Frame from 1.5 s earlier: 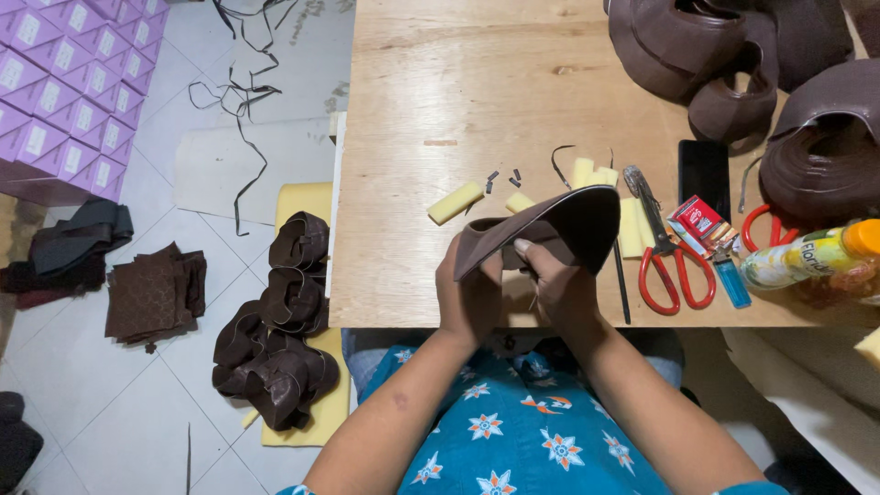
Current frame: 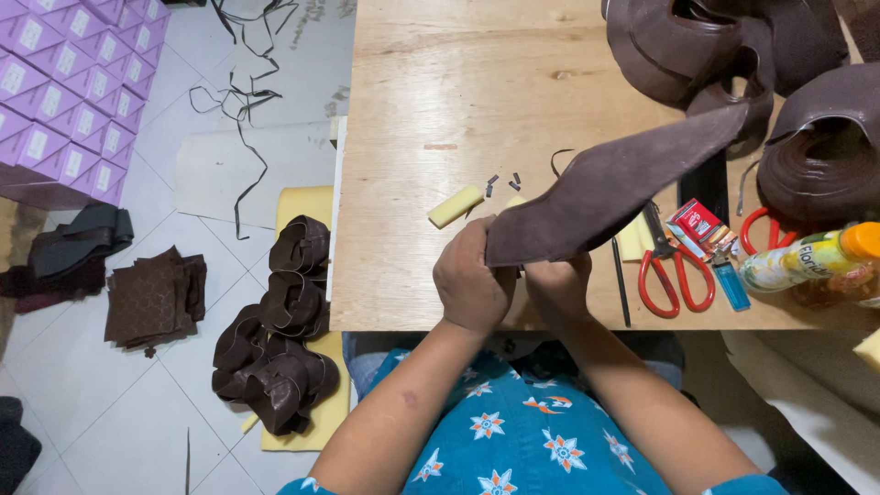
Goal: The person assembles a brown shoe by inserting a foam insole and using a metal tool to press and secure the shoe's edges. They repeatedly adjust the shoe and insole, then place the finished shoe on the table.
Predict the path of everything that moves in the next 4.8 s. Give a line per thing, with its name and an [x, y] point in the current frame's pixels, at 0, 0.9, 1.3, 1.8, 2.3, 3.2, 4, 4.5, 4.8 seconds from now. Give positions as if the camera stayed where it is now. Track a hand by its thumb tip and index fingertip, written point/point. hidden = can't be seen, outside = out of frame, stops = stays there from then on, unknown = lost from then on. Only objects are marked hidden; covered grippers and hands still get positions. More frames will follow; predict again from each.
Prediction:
brown leather shoe upper: [584, 199] [485, 236] [506, 205] [563, 256] [516, 225] [607, 271] [511, 321] [511, 312] [512, 312]
thin metal tool: hidden [568, 225] [512, 254] [512, 257] [511, 260] [551, 233] [519, 244] [525, 241] [531, 243]
left hand: [511, 239]/[501, 220] [482, 235]/[494, 224] [477, 240]/[473, 227] [494, 262]/[485, 241] [481, 248]/[482, 241] [501, 274]/[511, 253] [514, 252]/[515, 239] stops
right hand: [519, 232]/[514, 224] [520, 257]/[530, 238] [517, 270]/[522, 258] [505, 271]/[509, 262] [519, 268]/[520, 257] [520, 247]/[528, 241] [532, 267]/[525, 250] [536, 258]/[536, 237] [537, 254]/[533, 242]

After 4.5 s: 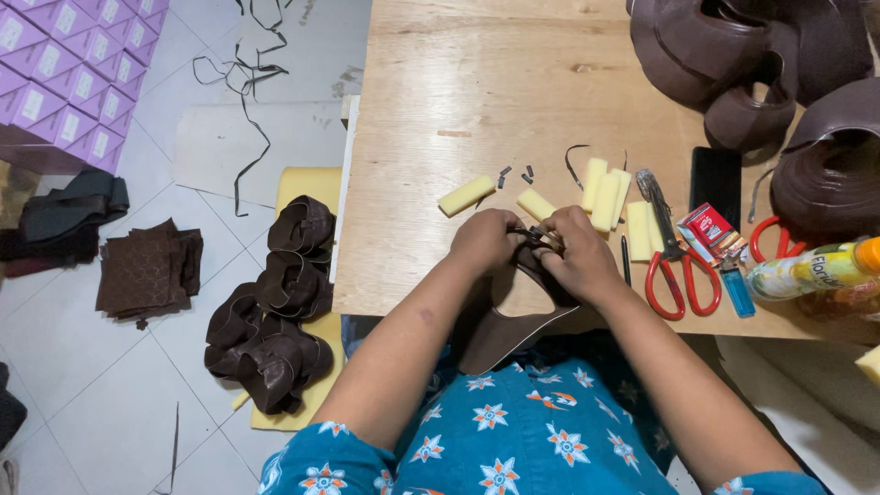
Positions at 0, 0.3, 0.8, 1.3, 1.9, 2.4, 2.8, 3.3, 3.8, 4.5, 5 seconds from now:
thin metal tool: [531, 235] [537, 237] [535, 235] [547, 246] [570, 222] [555, 233] [557, 232] [563, 228] [554, 235] [554, 246] [551, 237]
left hand: [516, 240]/[519, 231] [520, 241]/[521, 232] [523, 239]/[521, 232] [520, 244]/[519, 226] [534, 254]/[542, 247] [524, 268]/[534, 258] [526, 271]/[526, 255] [531, 270]/[539, 256] [521, 263]/[527, 257] [525, 259]/[520, 255] [516, 244]/[515, 226]
right hand: [541, 253]/[543, 232] [542, 249]/[538, 237] [539, 248]/[539, 237] [542, 262]/[545, 240] [551, 248]/[549, 245] [549, 255]/[555, 243] [547, 256]/[550, 248] [550, 262]/[552, 246] [547, 257]/[553, 242] [536, 272]/[545, 266] [532, 266]/[540, 256]

